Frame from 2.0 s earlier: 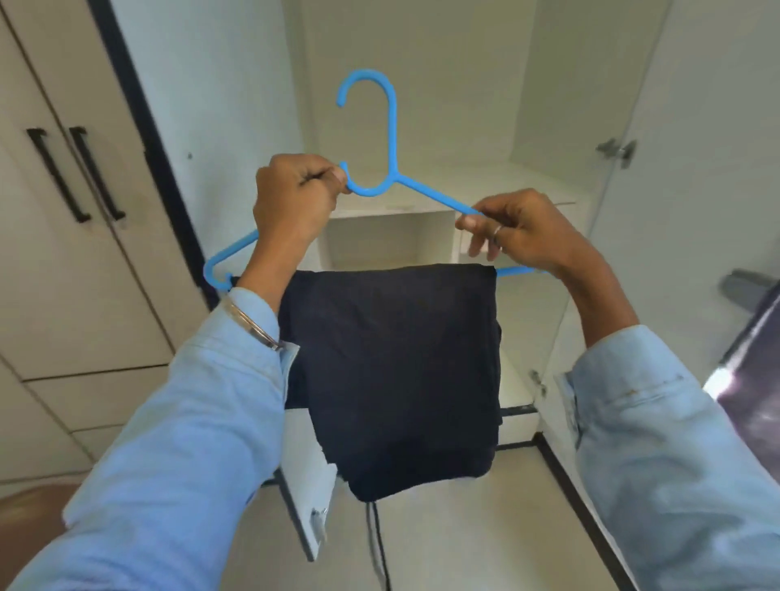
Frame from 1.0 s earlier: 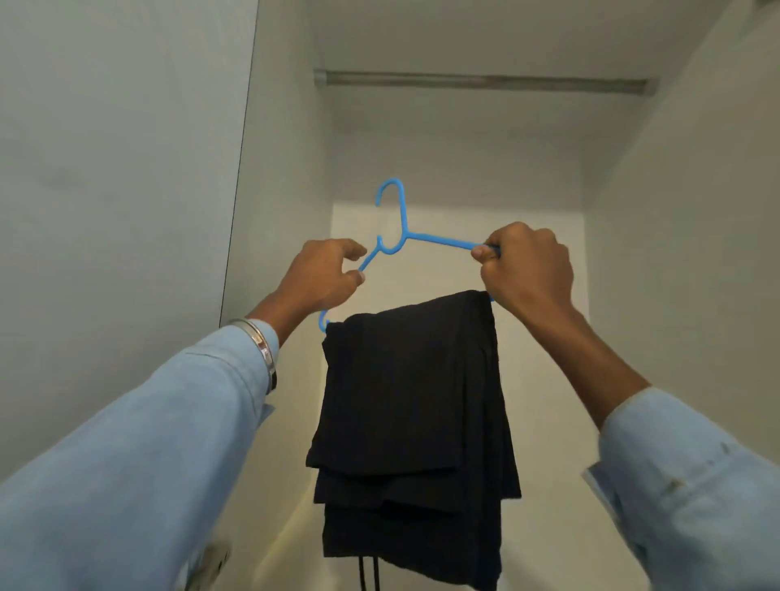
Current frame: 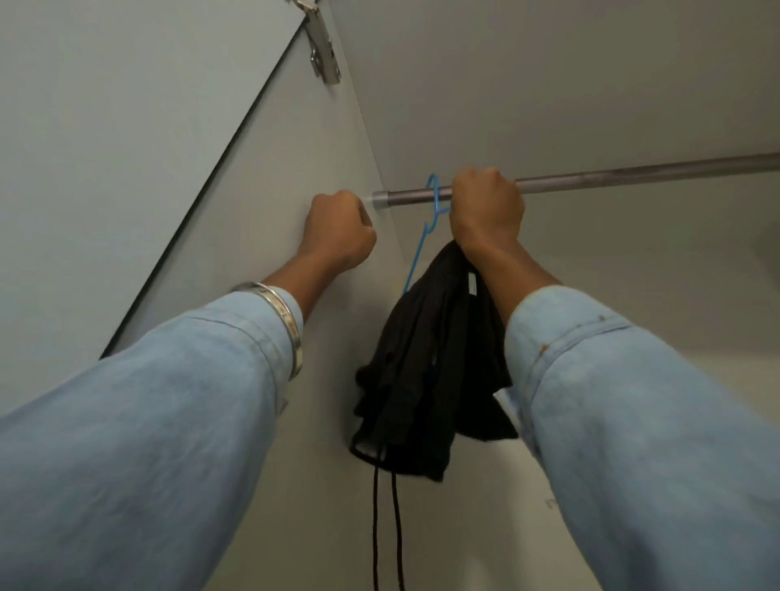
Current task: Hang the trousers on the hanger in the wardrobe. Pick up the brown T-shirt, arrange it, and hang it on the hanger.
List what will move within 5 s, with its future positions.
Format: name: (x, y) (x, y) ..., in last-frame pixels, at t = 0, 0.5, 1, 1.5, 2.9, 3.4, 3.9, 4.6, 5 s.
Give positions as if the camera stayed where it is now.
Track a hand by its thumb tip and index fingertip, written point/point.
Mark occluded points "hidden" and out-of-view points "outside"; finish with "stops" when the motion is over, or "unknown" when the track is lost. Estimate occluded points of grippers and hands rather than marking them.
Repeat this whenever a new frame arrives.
blue plastic hanger: (433, 222) (394, 224) (406, 216) hidden hidden hidden hidden hidden hidden
black folded trousers: (429, 366) (392, 359) (392, 370) (392, 370) hidden hidden hidden hidden hidden
left hand: (354, 223)/(361, 223) (352, 232)/(362, 222) (332, 306)/(354, 291) outside unknown
right hand: (484, 195)/(473, 192) (376, 177)/(400, 207) (472, 313)/(463, 323) unknown

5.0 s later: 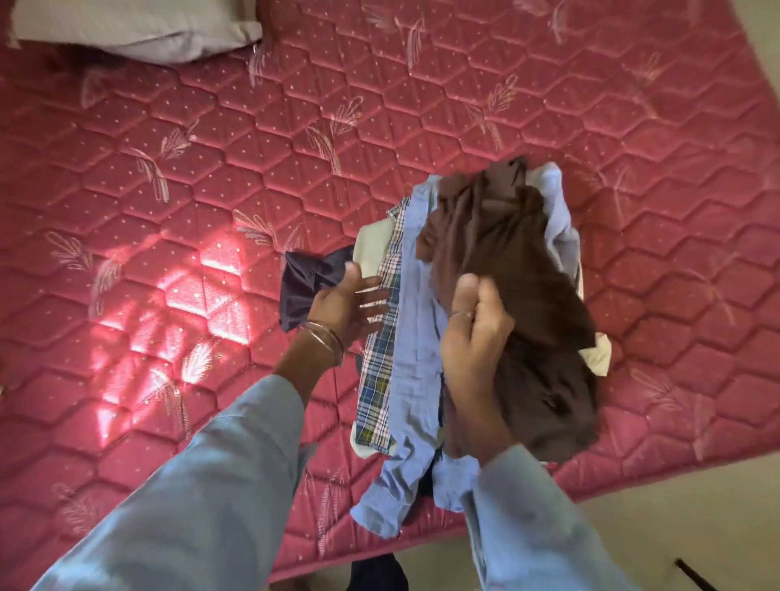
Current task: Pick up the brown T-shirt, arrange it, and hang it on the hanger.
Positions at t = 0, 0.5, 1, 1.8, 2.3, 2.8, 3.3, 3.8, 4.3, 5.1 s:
brown collared T-shirt: (518, 299) (257, 435) outside hidden hidden hidden hidden hidden hidden outside
left hand: (351, 262)/(380, 285) (183, 344)/(199, 326) unknown
right hand: (473, 279)/(462, 305) (332, 333)/(326, 314) outside unknown

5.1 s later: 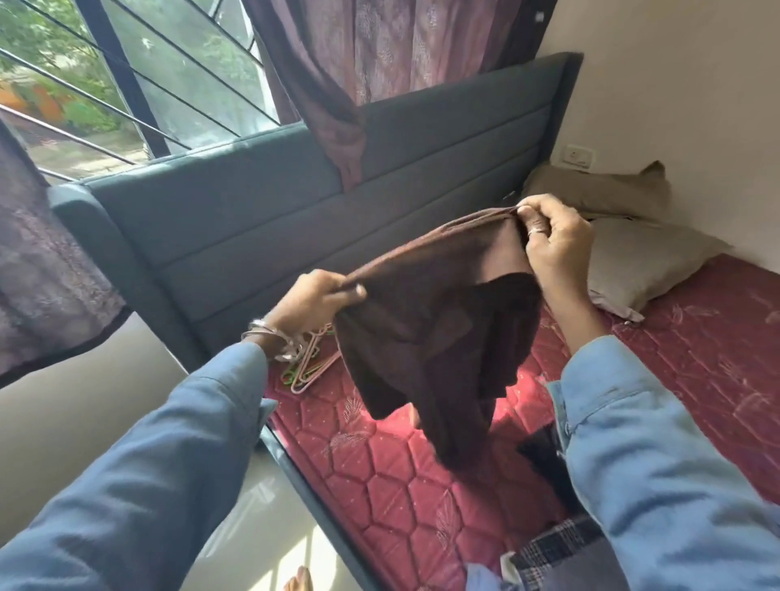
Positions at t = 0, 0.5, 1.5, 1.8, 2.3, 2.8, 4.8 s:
brown collared T-shirt: (441, 323) (440, 394) (437, 385) (437, 385) (438, 386) (438, 384) (432, 391)
left hand: (369, 297)/(352, 311) (407, 326)/(393, 340) (377, 427)/(375, 428) (377, 493)/(363, 463) (386, 429)/(389, 430) (419, 447)/(417, 429) (324, 439)/(327, 428)
right hand: (527, 206)/(519, 211) (487, 339)/(478, 315) (450, 451)/(452, 448) (420, 521)/(432, 482) (430, 456)/(437, 456) (429, 430)/(432, 446) (522, 511)/(519, 498)

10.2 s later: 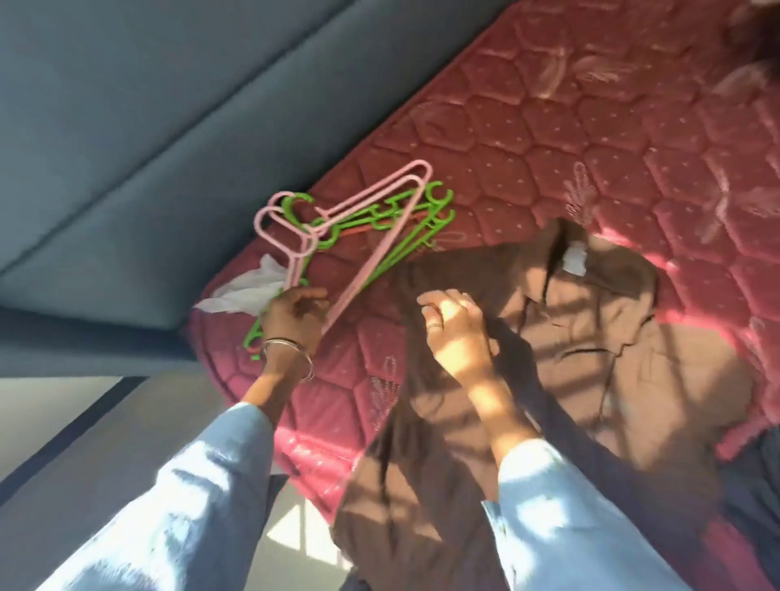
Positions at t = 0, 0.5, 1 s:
pink plastic hanger: (331, 253) (326, 251) (301, 217)
left hand: (317, 308)/(331, 295) (288, 310)/(281, 315) (279, 272)/(266, 274)
right hand: (434, 302)/(423, 296) (352, 290)/(340, 283) (378, 273)/(377, 267)

